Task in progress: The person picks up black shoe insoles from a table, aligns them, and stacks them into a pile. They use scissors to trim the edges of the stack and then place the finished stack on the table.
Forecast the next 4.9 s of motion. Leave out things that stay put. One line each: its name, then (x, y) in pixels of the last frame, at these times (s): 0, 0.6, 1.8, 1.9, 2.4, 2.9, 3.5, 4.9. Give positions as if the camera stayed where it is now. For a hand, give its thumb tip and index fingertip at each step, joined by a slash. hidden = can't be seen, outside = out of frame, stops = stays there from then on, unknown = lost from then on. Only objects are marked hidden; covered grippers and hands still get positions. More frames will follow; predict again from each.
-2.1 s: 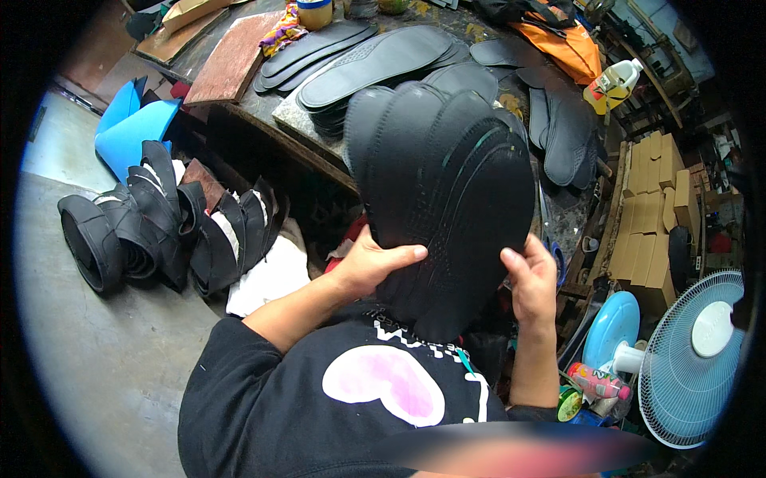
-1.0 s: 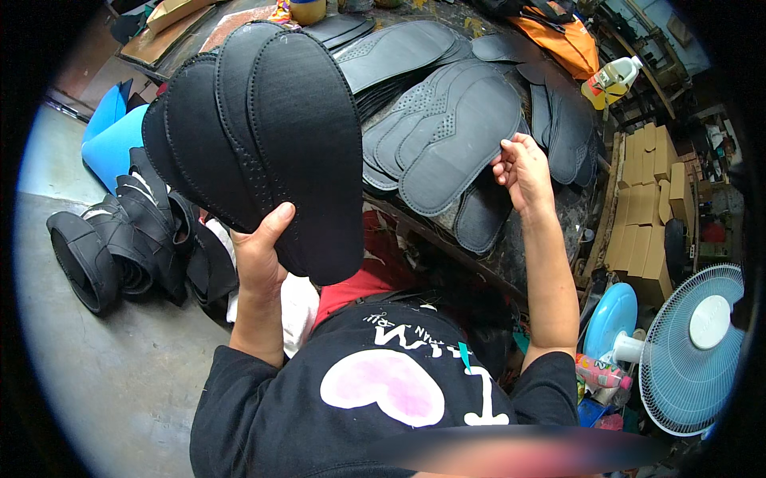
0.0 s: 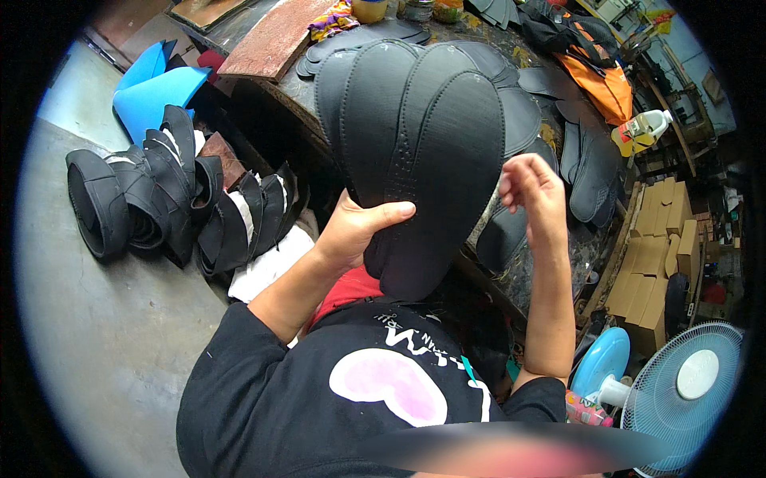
fanned bunch of black insoles: (413, 161) (313, 132) (362, 155) (381, 161) (343, 148) (300, 149) (309, 154) (282, 147)
black insole: hidden hidden hidden hidden (474, 141) (508, 118) (437, 69) hidden
left hand: (409, 210)/(414, 177) (312, 184)/(315, 144) (367, 200)/(370, 162) (384, 208)/(386, 165) (339, 176)/(372, 160) (298, 170)/(336, 152) (306, 173)/(344, 156) (270, 156)/(318, 141)
right hand: (517, 159)/(507, 167) (530, 138)/(533, 143) (525, 129)/(538, 144) (512, 138)/(519, 150) (513, 134)/(520, 139) (553, 119)/(552, 122) (474, 59)/(485, 69) (494, 48)/(500, 53)

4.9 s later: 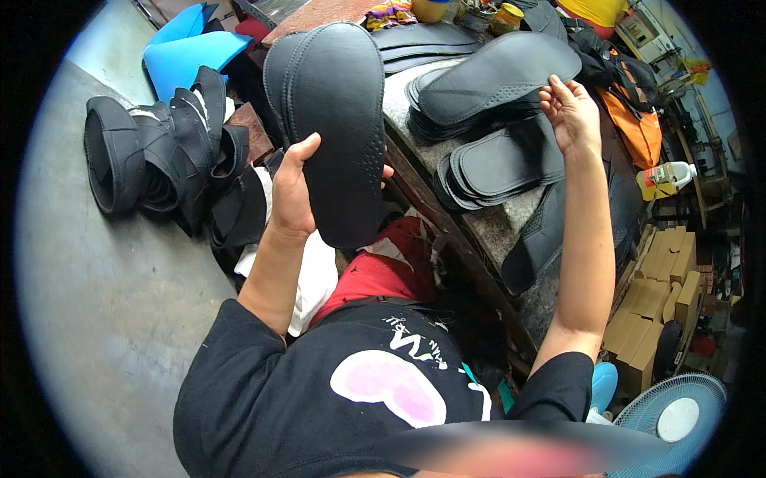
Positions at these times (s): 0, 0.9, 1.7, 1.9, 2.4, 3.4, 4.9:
fanned bunch of black insoles: (332, 131) (416, 156) (404, 141) (420, 150) (377, 137) (442, 179) hidden
black insole: (500, 78) (517, 78) hidden hidden hidden hidden hidden
black insole: hidden hidden hidden (432, 161) (436, 146) (492, 86) (492, 86)
left hand: (317, 139)/(370, 133) (397, 185)/(408, 163) (383, 175)/(399, 157) (401, 188)/(415, 169) (379, 170)/(394, 156) (429, 214)/(439, 194) (408, 64)/(402, 38)
right hand: (549, 75)/(553, 81) (489, 134)/(494, 135) (554, 81)/(554, 94) (516, 106)/(505, 116) (497, 116)/(503, 125) (481, 159)/(478, 152) (545, 258)/(549, 255)

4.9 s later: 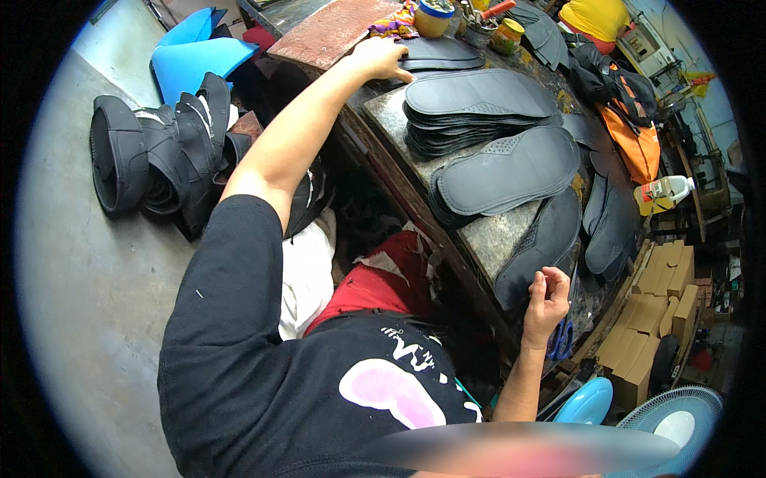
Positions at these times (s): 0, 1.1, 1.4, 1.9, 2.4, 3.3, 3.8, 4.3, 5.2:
small bunch of black insoles: (431, 55) (624, 278) (608, 327) (562, 336) (555, 334) (553, 332) (554, 331) (554, 326) (547, 313)
left hand: (409, 79)/(404, 53) (538, 221)/(579, 204) (527, 353)/(563, 321) (514, 340)/(521, 330) (512, 315)/(515, 311) (508, 304)/(512, 302) (510, 311)/(514, 302) (511, 308)/(516, 304) (503, 68)/(513, 29)
right hand: (539, 273)/(543, 270) (580, 341)/(580, 279) (567, 331)/(578, 311) (545, 332)/(562, 310) (539, 338)/(555, 320) (531, 349)/(540, 338) (529, 353)/(544, 337) (524, 349)/(543, 326) (541, 323)/(564, 300)

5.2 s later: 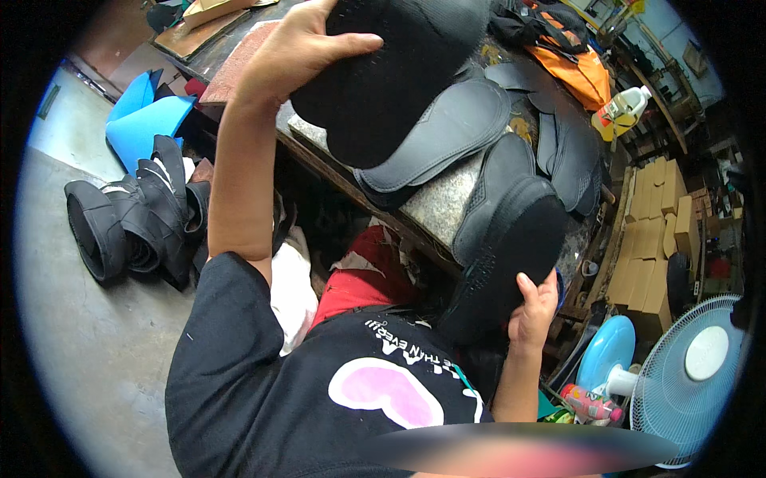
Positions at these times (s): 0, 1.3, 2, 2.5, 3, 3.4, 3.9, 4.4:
small bunch of black insoles: (505, 263) (502, 285) (507, 274) (523, 236) (531, 271) (523, 272) (516, 274) (519, 262)
black insole: hidden hidden (360, 125) (444, 213) (441, 247) (443, 251) (439, 125) (427, 141)
left hand: (372, 44)/(377, 4) (476, 215)/(485, 185) (358, 184)/(348, 157) (420, 253)/(427, 205) (434, 259)/(436, 231) (437, 262)/(439, 226) (430, 159)/(428, 102) (479, 243)/(484, 203)
right hand: (519, 277)/(538, 247) (521, 291)/(536, 257) (526, 274)/(536, 251) (542, 235)/(549, 214) (555, 279)/(564, 259) (548, 280)/(558, 259) (540, 278)/(548, 255) (539, 282)/(557, 255)

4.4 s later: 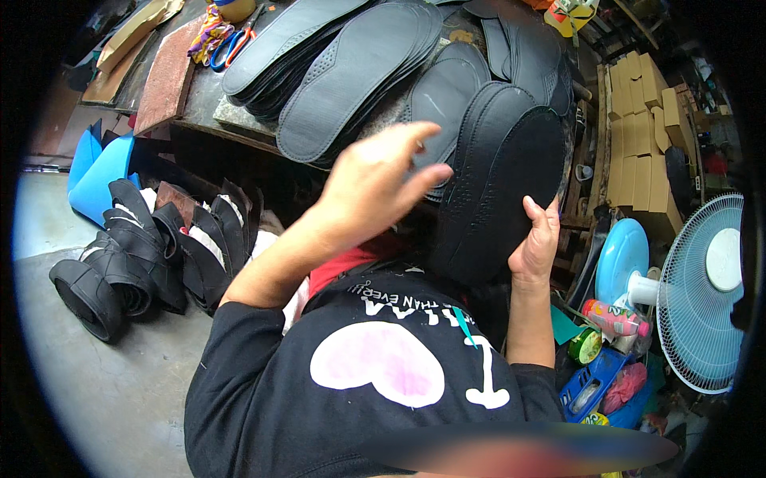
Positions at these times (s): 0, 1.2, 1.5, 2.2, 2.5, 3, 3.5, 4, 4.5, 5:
small bunch of black insoles: (499, 182) (486, 186) (483, 186) (500, 191) (500, 189) (516, 170) (548, 64) (537, 66) stops
short stack of black insoles: (443, 108) (443, 108) (443, 108) (443, 108) (443, 117) (448, 115) (440, 116) (471, 109) (421, 84) (421, 84)
left hand: (439, 173)/(433, 127) (442, 198)/(434, 140) (443, 180)/(437, 126) (396, 122)/(416, 82) (439, 198)/(446, 145) (433, 152)/(439, 131) (429, 187)/(422, 139) (463, 178)/(452, 120) (328, 160)/(325, 128) (261, 135)/(245, 112)
right hand: (526, 200)/(540, 166) (515, 209)/(522, 177) (522, 201)/(533, 169) (523, 186)/(521, 159) (527, 190)/(524, 160) (536, 171)/(536, 147) (585, 56)/(605, 52) (478, 117)/(488, 94) (459, 141)/(466, 103) (433, 175)/(429, 150)

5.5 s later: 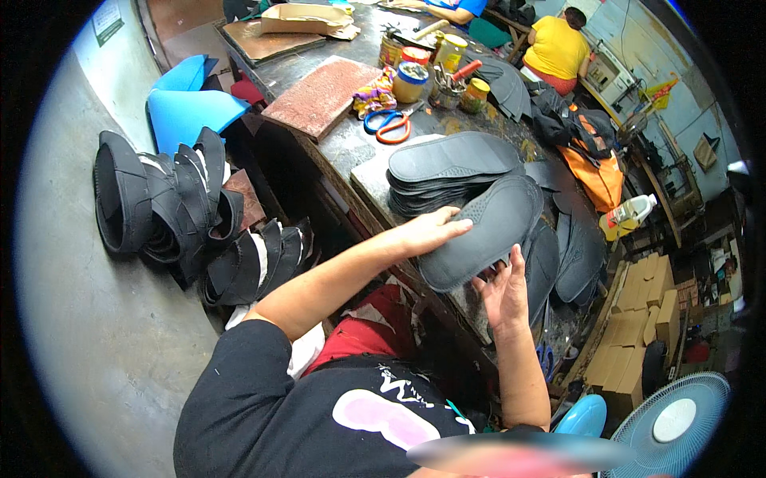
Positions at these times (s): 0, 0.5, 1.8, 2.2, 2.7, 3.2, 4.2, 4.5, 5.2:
thick stack of green-edged black insoles: (481, 233) (499, 255) (551, 222) (558, 226) (512, 255) (503, 273) (496, 257) (499, 252) (501, 275)
left hand: (470, 225)/(455, 210) (497, 265)/(490, 204) (530, 271)/(514, 174) (533, 267)/(526, 177) (515, 241)/(452, 138) (483, 279)/(539, 248) (492, 288)/(535, 237) (491, 276)/(481, 214) (482, 223)/(514, 241)
right hand: (512, 248)/(501, 238) (508, 275)/(512, 256) (571, 274)/(562, 220) (631, 274)/(617, 188) (524, 315)/(565, 254) (512, 334)/(544, 274) (511, 302)/(537, 239) (520, 302)/(555, 243) (536, 285)/(555, 255)

